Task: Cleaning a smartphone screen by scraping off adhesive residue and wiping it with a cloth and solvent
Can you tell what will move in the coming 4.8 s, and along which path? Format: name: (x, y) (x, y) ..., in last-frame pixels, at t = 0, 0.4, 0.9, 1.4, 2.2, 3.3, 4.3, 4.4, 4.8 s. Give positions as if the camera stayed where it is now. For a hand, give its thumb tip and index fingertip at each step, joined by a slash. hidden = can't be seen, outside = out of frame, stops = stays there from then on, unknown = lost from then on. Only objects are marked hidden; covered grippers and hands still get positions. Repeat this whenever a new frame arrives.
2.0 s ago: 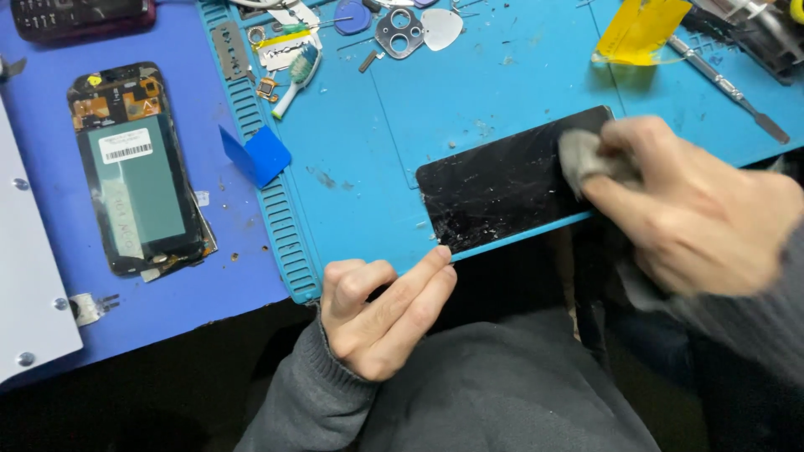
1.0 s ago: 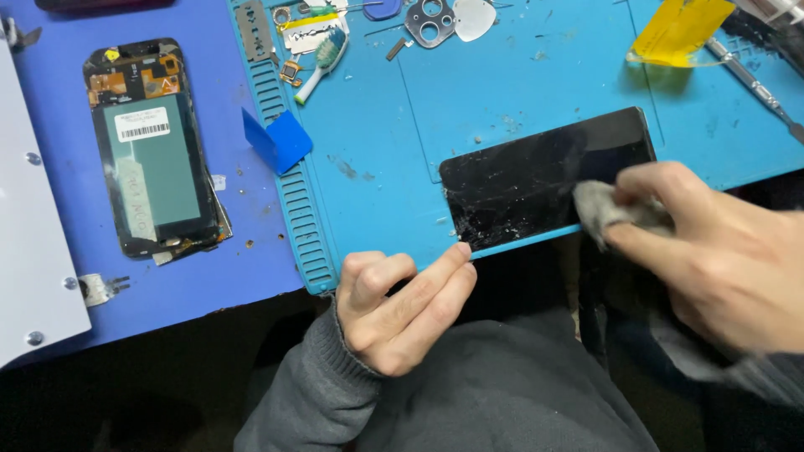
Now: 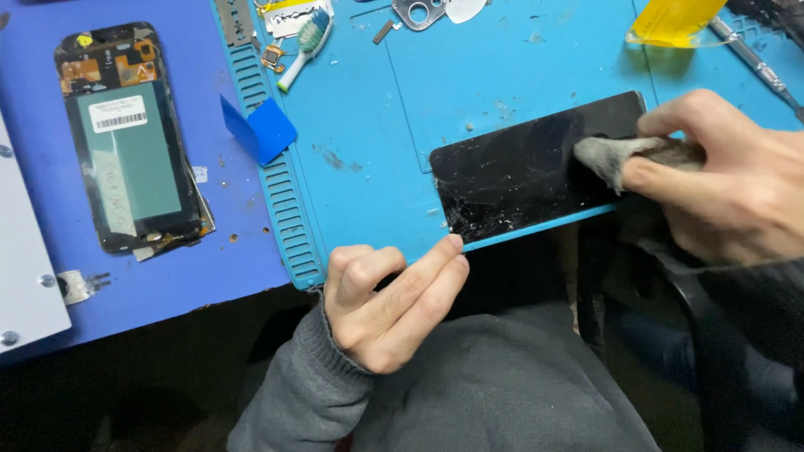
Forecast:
grey cleaning cloth: (616, 158) (617, 152) (621, 162) (607, 149) (617, 145) (621, 160) (611, 166) (591, 153) (595, 158)
right hand: (673, 186)/(641, 181) (683, 176)/(642, 179) (674, 192)/(643, 177) (680, 169)/(641, 174) (674, 168)/(638, 169) (673, 181)/(639, 174) (652, 183)/(631, 184) (651, 163)/(614, 176) (640, 179)/(620, 156)

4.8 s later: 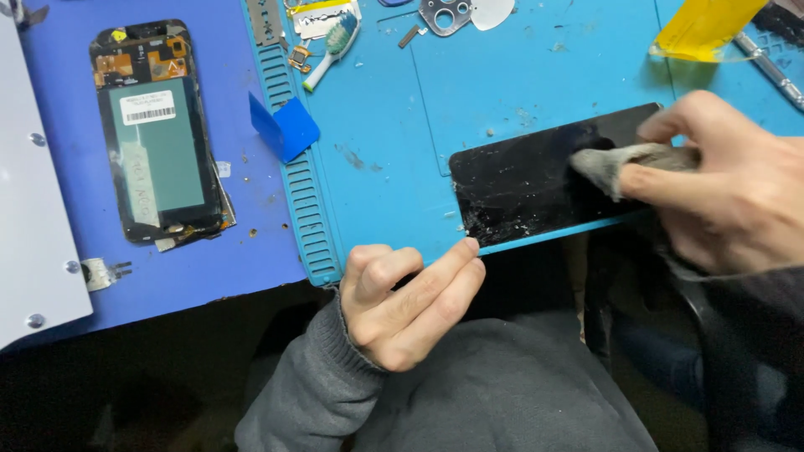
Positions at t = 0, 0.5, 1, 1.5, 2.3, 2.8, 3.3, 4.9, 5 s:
grey cleaning cloth: (611, 167) (614, 162) (599, 171) (604, 178) (603, 163) (633, 163) (611, 155) (618, 135) (591, 136)
right hand: (656, 190)/(636, 166) (644, 187)/(639, 138) (636, 181)/(642, 158) (643, 198)/(642, 152) (664, 200)/(632, 195) (664, 191)/(648, 143) (666, 150)/(668, 165) (694, 157)/(647, 163) (661, 159)/(629, 152)

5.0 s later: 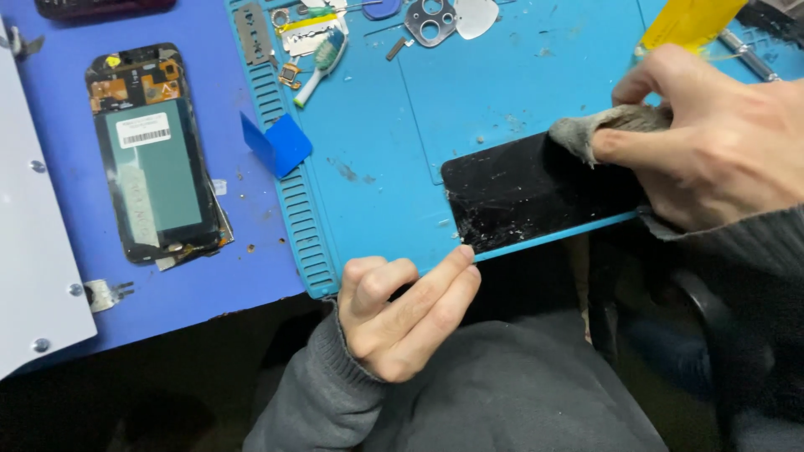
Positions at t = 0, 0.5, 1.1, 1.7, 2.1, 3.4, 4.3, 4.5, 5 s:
grey cleaning cloth: (587, 132) (604, 128) (600, 142) (521, 159) (517, 159) (504, 157) (505, 161) (510, 165) (528, 170)
left hand: (461, 279)/(473, 271) (460, 281)/(471, 275) (449, 289)/(466, 281) (417, 285)/(446, 289) (415, 284)/(444, 291) (416, 289)/(443, 292) stops
right hand: (657, 152)/(625, 147) (651, 143)/(636, 140) (651, 165)/(633, 151) (586, 150)/(564, 184) (572, 162)/(550, 183) (552, 158)/(543, 184) (542, 154)/(540, 182) (546, 163)/(547, 187) (548, 171)/(544, 184)

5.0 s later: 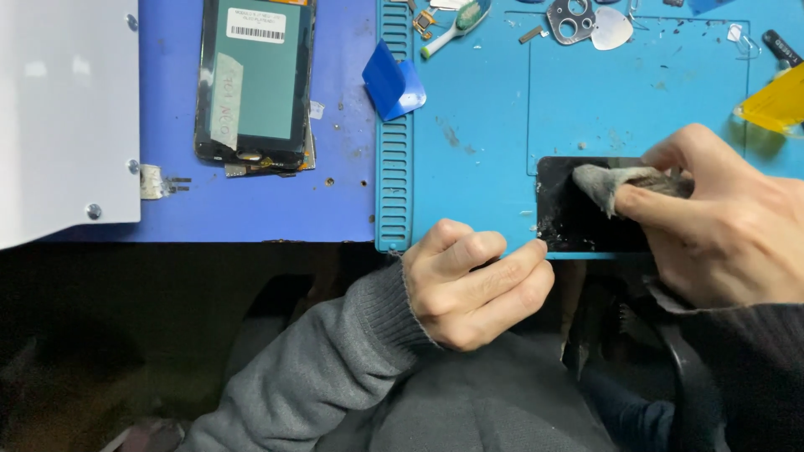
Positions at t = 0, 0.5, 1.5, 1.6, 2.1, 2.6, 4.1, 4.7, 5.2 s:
grey cleaning cloth: (609, 183) (601, 176) (587, 185) (572, 172) (573, 181) (583, 194) (582, 195) (579, 187) (589, 197)
right hand: (631, 189)/(620, 200) (630, 184)/(621, 207) (625, 180)/(605, 207) (619, 174)/(605, 207) (607, 173)/(610, 209) (615, 188)/(603, 215) (611, 199)/(606, 220) (629, 197)/(614, 218) (614, 206)/(609, 220)

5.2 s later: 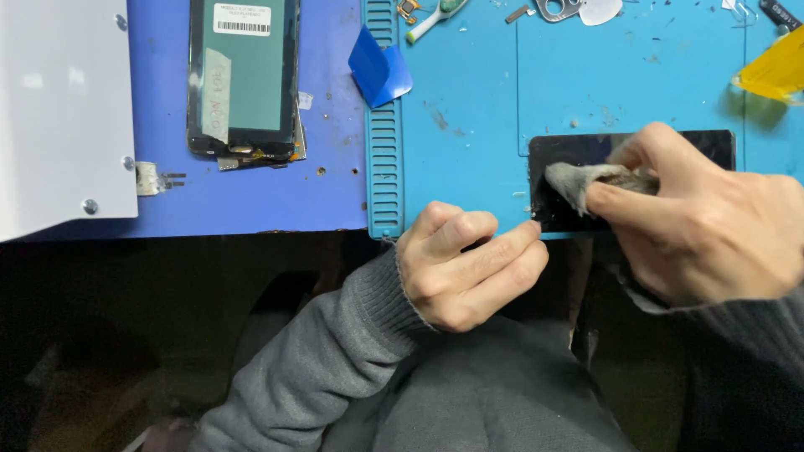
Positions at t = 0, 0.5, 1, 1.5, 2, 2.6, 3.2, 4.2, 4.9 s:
grey cleaning cloth: (580, 182) (586, 198) (567, 157) (567, 185) (603, 178) (604, 168) (555, 187) (568, 197) (606, 200)
left hand: (528, 244)/(534, 251) (529, 243)/(534, 251) (527, 245)/(532, 252) (529, 246)/(533, 250) (538, 243)/(540, 248) (539, 244)/(543, 246) (572, 281)/(558, 256) (533, 239)/(535, 249) (520, 240)/(522, 257)
right hand: (606, 190)/(601, 205) (604, 200)/(600, 211) (590, 191)/(590, 205) (613, 203)/(595, 209) (638, 183)/(621, 200) (667, 179)/(637, 187) (605, 212)/(585, 218) (629, 209)/(599, 217) (645, 206)/(625, 229)

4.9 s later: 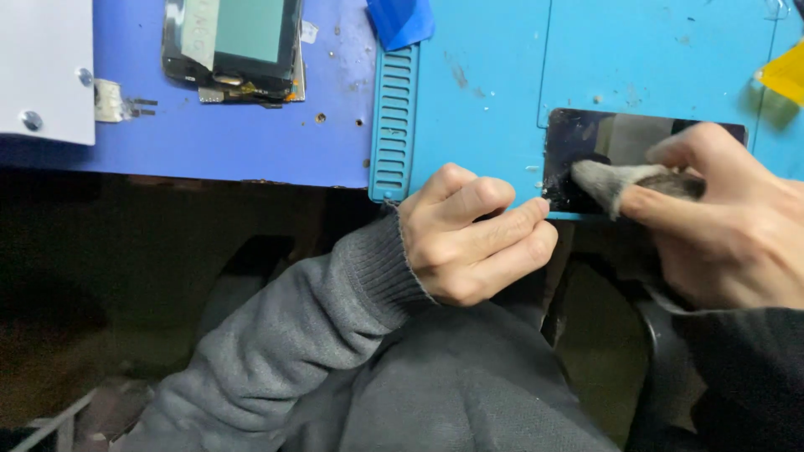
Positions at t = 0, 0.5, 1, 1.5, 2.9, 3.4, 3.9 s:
grey cleaning cloth: (614, 182) (596, 176) (613, 194) (601, 169) (619, 165) (626, 167) (599, 161)
right hand: (654, 191)/(629, 214) (639, 181)/(612, 205) (634, 199)/(618, 220) (645, 174)/(618, 200) (647, 173)/(632, 198) (657, 181)/(634, 198) (643, 181)/(615, 191)

